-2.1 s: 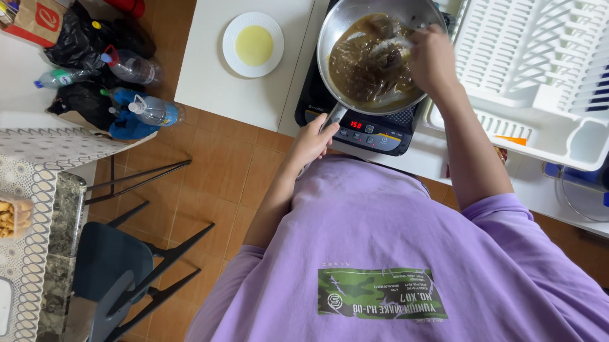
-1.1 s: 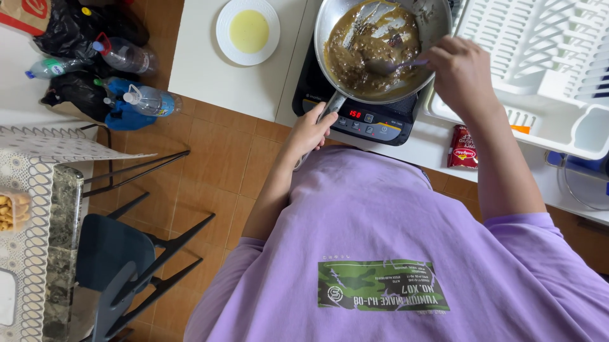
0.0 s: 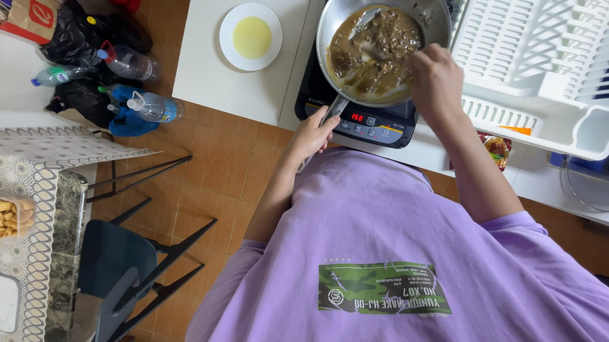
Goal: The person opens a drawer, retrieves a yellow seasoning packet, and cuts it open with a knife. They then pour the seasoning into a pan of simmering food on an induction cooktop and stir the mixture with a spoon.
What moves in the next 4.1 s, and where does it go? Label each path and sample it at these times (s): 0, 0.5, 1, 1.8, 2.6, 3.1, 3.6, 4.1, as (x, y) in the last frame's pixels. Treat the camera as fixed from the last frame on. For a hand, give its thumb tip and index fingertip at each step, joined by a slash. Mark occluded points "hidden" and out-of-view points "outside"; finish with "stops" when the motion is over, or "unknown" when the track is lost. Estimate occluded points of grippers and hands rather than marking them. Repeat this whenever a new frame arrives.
metal spoon: (398, 57) (360, 69) (365, 46) (436, 24) (434, 42) (394, 50) (418, 9) (385, 66)
right hand: (419, 65)/(413, 62) (386, 74)/(377, 67) (390, 51)/(376, 49) (471, 29)/(463, 28) (438, 55)/(433, 51) (424, 53)/(417, 44) (428, 29)/(419, 19) (406, 69)/(398, 65)

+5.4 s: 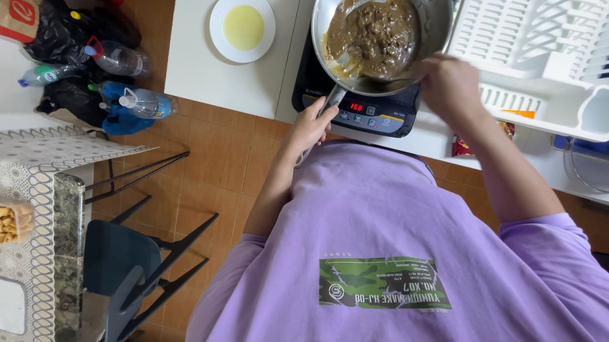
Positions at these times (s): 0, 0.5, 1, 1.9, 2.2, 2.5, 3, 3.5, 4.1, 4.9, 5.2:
metal spoon: (402, 81) (435, 53) (438, 46) (431, 16) outside (377, 58) (389, 47) (429, 8) (364, 24) (368, 24) (370, 24)
left hand: (336, 108)/(336, 101) (336, 107)/(335, 102) (334, 109)/(333, 103) (331, 106)/(329, 112) (332, 106)/(330, 111) (332, 107)/(331, 107) (332, 106)/(330, 110) (332, 106)/(330, 111) (333, 107)/(326, 102) (331, 107)/(324, 97) (330, 106)/(323, 96)
right hand: (420, 77)/(411, 79) (460, 59)/(449, 59) (463, 37)/(455, 44) (455, 41)/(446, 27) (449, 30)/(442, 10) (394, 66)/(384, 60) (418, 52)/(410, 45) (440, 25)/(433, 13) (388, 22)/(377, 17) unknown

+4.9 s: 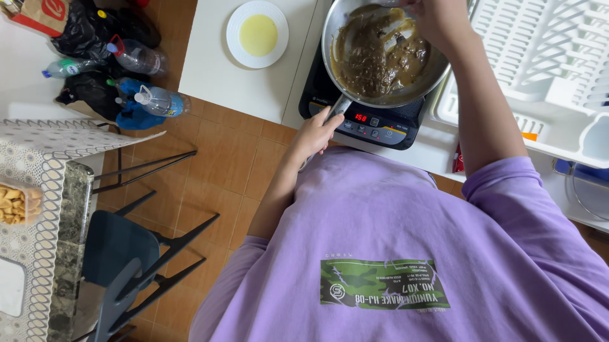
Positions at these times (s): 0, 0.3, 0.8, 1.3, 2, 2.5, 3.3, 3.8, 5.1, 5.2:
metal spoon: (384, 42) (386, 42) (387, 60) (385, 78) (394, 95) (432, 83) (430, 39) (456, 45) (396, 46) (388, 62)
left hand: (341, 116)/(335, 106) (341, 115)/(334, 105) (340, 115)/(337, 112) (342, 115)/(340, 119) (345, 117)/(343, 113) (346, 117)/(342, 111) (347, 117)/(340, 107) (346, 117)/(343, 111) (346, 119)/(338, 107) (346, 120)/(337, 107)

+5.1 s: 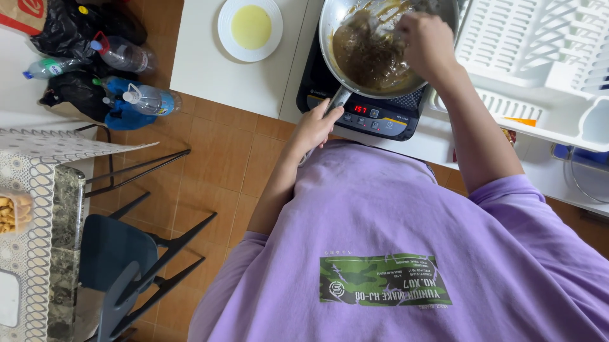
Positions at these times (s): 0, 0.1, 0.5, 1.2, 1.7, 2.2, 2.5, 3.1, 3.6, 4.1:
metal spoon: (388, 30) (380, 48) (418, 32) (407, 12) (369, 30) (409, 83) (402, 92) (449, 45) (451, 33) (397, 52)
left hand: (341, 109)/(331, 97) (341, 110)/(331, 97) (342, 110)/(332, 98) (340, 109)/(335, 103) (340, 109)/(335, 105) (341, 110)/(339, 108) (342, 110)/(339, 105) (343, 111)/(336, 101) (342, 111)/(336, 102) (342, 110)/(339, 106)
right hand: (407, 34)/(404, 33) (400, 46)/(396, 46) (444, 50)/(430, 45) (427, 35)/(416, 30) (398, 33)/(390, 29) (445, 77)/(427, 74) (436, 86)/(421, 84) (494, 49)/(474, 46) (478, 55)/(468, 44) (423, 60)/(419, 54)

